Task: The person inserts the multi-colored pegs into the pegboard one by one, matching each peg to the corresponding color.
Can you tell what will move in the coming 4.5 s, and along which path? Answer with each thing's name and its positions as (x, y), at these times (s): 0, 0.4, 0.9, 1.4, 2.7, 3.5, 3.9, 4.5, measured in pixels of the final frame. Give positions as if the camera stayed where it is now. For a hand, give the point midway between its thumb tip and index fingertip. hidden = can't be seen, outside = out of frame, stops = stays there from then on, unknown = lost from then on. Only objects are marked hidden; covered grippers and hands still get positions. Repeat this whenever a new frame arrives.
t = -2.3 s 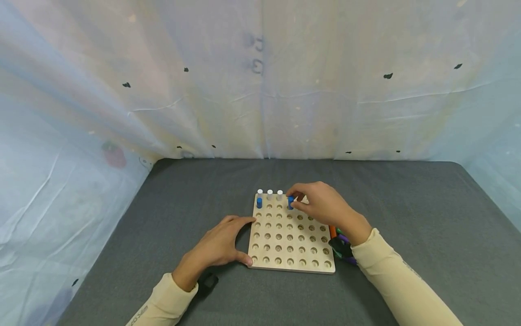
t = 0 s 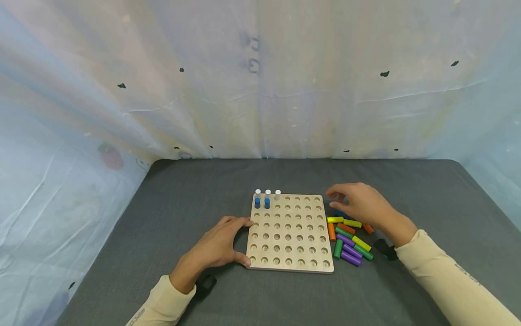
blue peg: (340, 214) (340, 214) (340, 214) (339, 213) (339, 210) (341, 204) (341, 204) (318, 193)

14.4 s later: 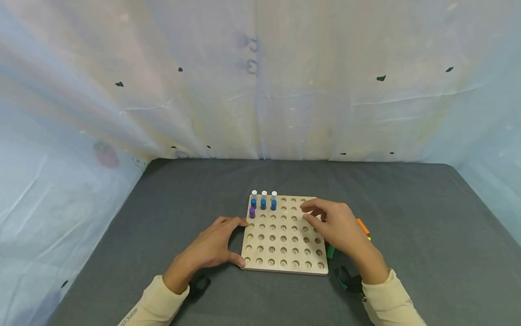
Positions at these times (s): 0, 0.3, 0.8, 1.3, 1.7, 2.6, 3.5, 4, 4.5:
purple peg: hidden (344, 243) (344, 243) (347, 247) (347, 247) (347, 230) (347, 226) (346, 225) (327, 219)

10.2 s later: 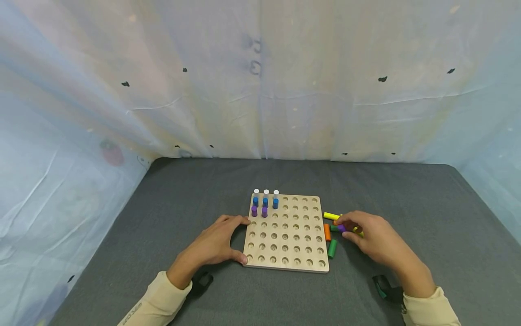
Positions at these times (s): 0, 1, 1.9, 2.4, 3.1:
purple peg: (342, 228) (311, 217) (280, 209) (277, 208) (275, 212)
right hand: (337, 231) (306, 220) (274, 210) (271, 210) (269, 213)

